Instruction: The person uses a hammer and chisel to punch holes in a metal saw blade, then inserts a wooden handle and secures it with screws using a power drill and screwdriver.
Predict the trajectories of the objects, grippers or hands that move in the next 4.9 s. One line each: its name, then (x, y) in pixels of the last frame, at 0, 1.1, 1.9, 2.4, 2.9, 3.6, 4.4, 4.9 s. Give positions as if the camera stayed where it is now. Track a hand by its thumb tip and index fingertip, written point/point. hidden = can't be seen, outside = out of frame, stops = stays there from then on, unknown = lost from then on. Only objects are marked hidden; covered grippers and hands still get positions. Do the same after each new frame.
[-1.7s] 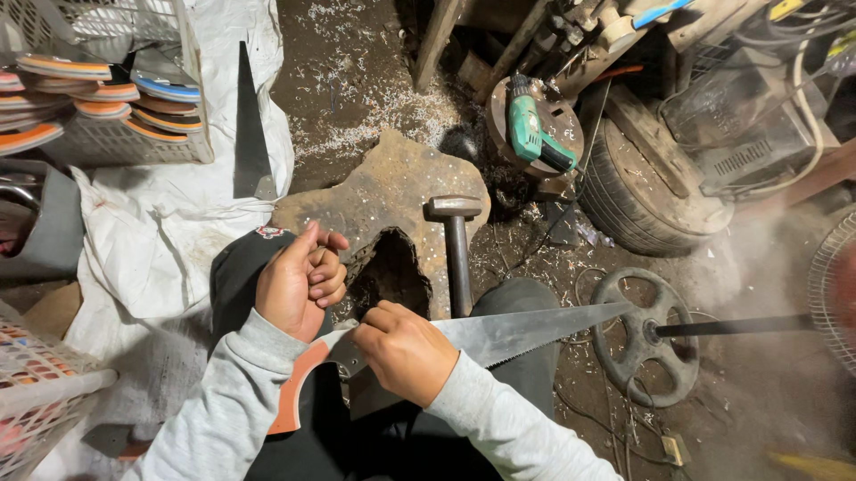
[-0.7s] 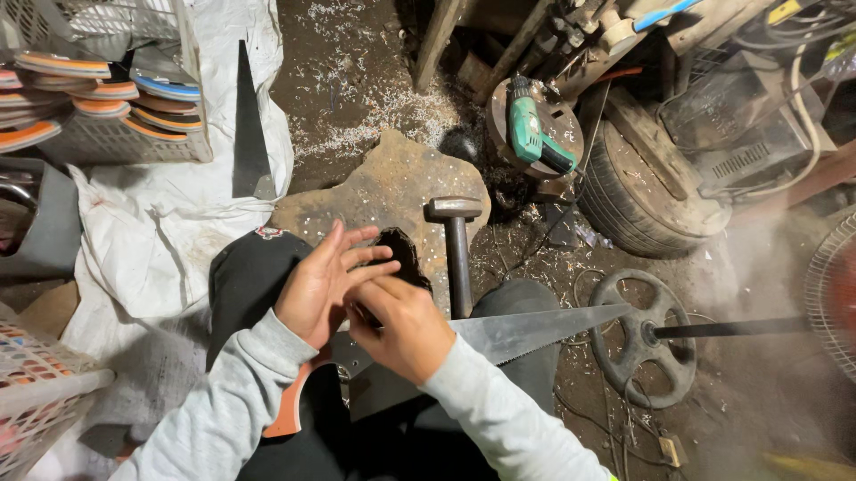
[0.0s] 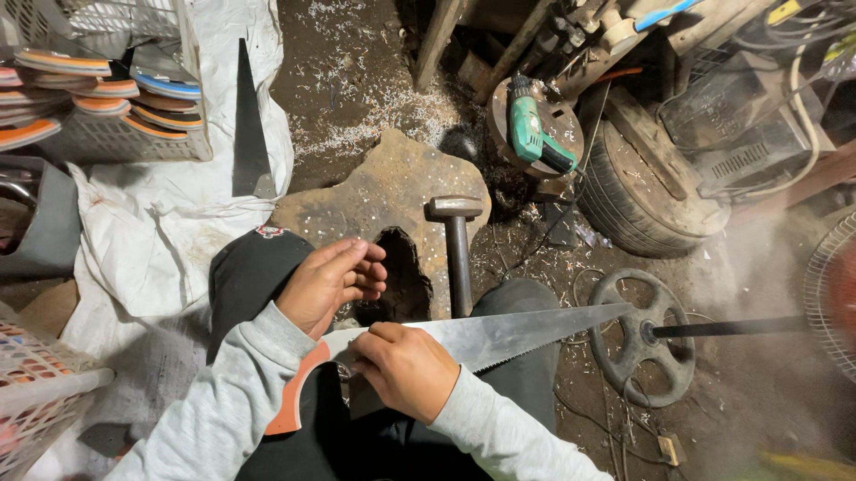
hand saw with orange handle: (457, 342) (453, 348) (465, 344) hidden hidden (423, 175) (423, 183) (418, 190)
green power drill: (530, 131) (530, 131) (530, 131) (520, 128) (567, 134) (433, 319) (420, 317) (416, 322)
left hand: (359, 243)/(377, 256) (368, 260)/(382, 270) (380, 278)/(389, 292) unknown
right hand: (358, 370)/(357, 360) (348, 386)/(361, 370) (357, 362)/(380, 353) (526, 174)/(540, 128) (574, 181)/(589, 144) (466, 325)/(458, 291) (452, 332)/(445, 296) (450, 333)/(441, 299)

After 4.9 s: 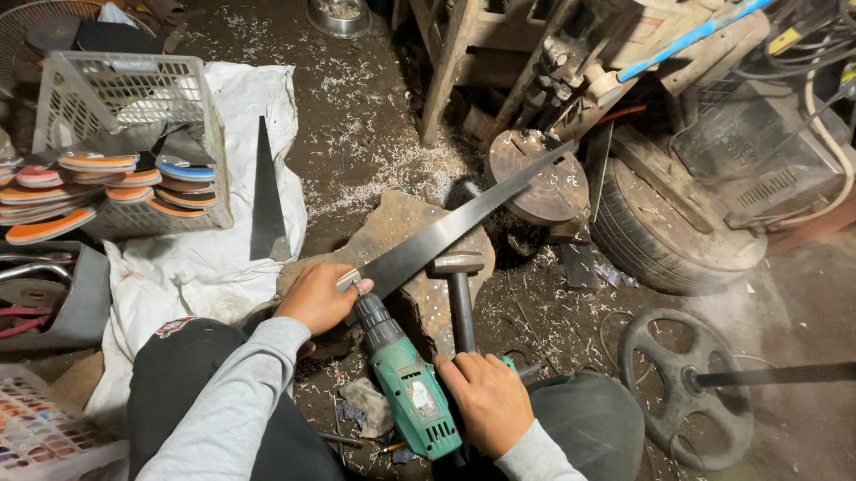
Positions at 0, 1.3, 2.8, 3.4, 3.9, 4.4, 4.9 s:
hand saw with orange handle: (419, 249) (431, 265) (436, 248) (432, 247) (426, 254) (423, 270) (417, 273)
green power drill: (412, 390) (413, 402) (421, 398) (433, 390) (423, 399) (415, 411) (413, 411)
left hand: (369, 283)/(356, 281) (365, 295)/(352, 298) (368, 292)/(353, 293) (369, 292)/(353, 295) (365, 293)/(353, 292) (347, 308)/(346, 302) (346, 310)/(345, 306)
right hand: (453, 395)/(442, 361) (450, 402)/(447, 382) (430, 421)/(428, 390) (417, 421)/(418, 409) (426, 420)/(424, 402) (450, 411)/(442, 381) (454, 400)/(449, 385)

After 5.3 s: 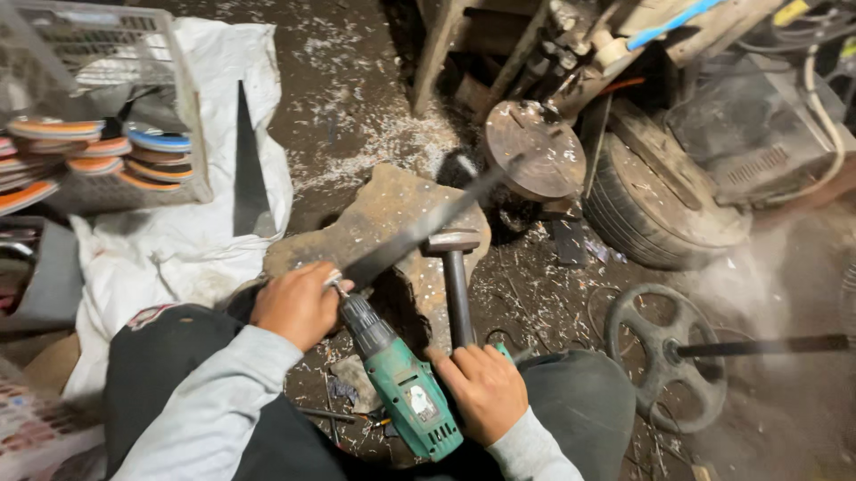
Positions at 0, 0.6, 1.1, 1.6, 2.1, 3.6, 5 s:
hand saw with orange handle: (401, 244) (307, 159) (348, 179) (383, 166) (368, 162) (373, 250) (377, 254)
green power drill: (408, 390) (543, 172) (534, 164) stops
red and black screwdriver: (333, 428) (333, 428) (333, 428) hidden hidden (399, 355) (408, 351)
left hand: (336, 286)/(331, 276) (283, 236)/(285, 256) (319, 244)/(311, 268) (338, 254)/(332, 278) (331, 245)/(329, 262) (334, 284)/(323, 285) (323, 301)/(322, 291)
right hand: (451, 381)/(440, 352) (546, 202)/(568, 179) (399, 391)/(406, 386) (338, 360)/(350, 351) (351, 379)/(358, 360) (420, 375)/(418, 361) (433, 377)/(445, 374)

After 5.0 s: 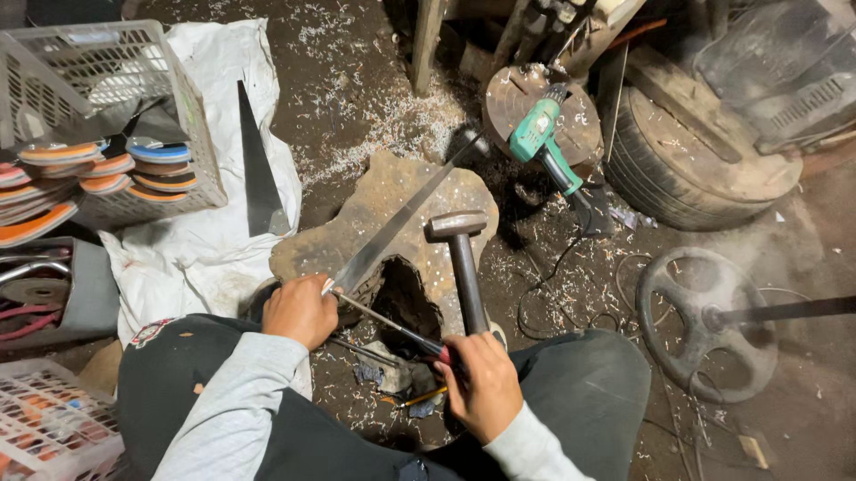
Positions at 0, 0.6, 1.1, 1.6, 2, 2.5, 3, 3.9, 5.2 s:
red and black screwdriver: (417, 339) (416, 341) (417, 347) (412, 346) (410, 344) (406, 341) (408, 345) (428, 339) (397, 361)
right hand: (440, 364)/(453, 361) (436, 361)/(441, 372) (439, 360)/(444, 365) (435, 366)/(440, 369) (436, 373)/(448, 369) (435, 374)/(444, 369) (434, 356)/(438, 356) (445, 358)/(444, 350) (421, 367)/(419, 375)

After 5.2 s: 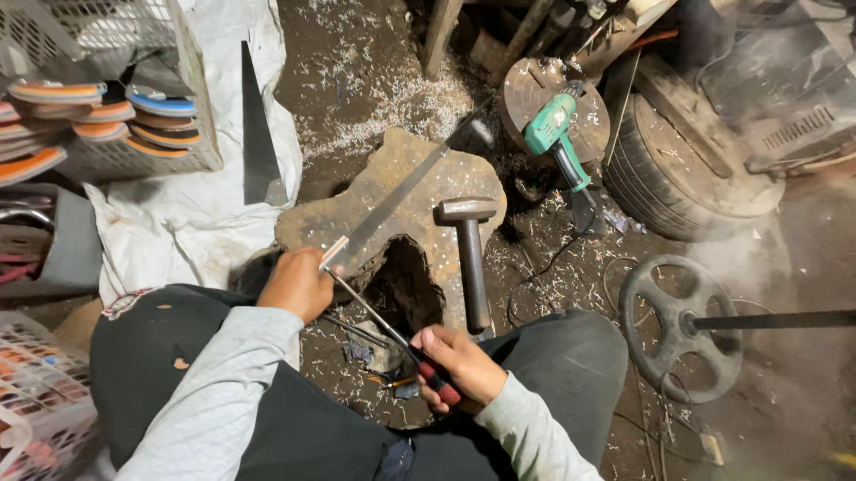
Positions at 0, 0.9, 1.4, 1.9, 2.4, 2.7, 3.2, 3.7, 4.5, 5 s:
red and black screwdriver: (400, 341) (407, 329) (412, 316) (411, 319) (407, 324) stops
right hand: (426, 347)/(422, 355) (437, 344)/(443, 353) (440, 340)/(448, 348) (443, 348)/(455, 330) (430, 354)/(437, 343) (426, 351)/(429, 344) (420, 354)/(429, 340) (428, 352)/(439, 334) (424, 344)/(428, 341) (422, 341)/(418, 338)

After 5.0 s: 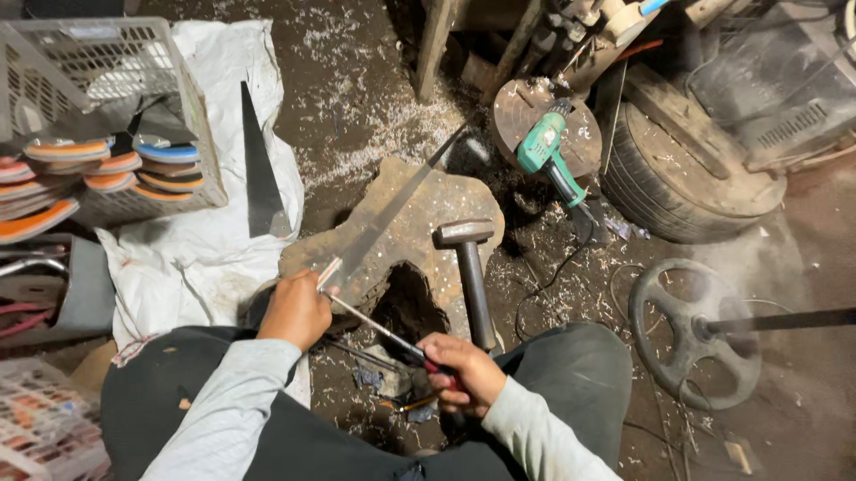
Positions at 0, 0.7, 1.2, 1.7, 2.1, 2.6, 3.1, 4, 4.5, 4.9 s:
right hand: (422, 358)/(418, 355) (426, 359)/(431, 356) (424, 351)/(427, 354) (418, 346)/(419, 358) (428, 358)/(423, 350) (407, 370)/(407, 358) (430, 365)/(424, 333) (428, 353)/(426, 362) (434, 347)/(431, 375) (432, 358)/(445, 349)

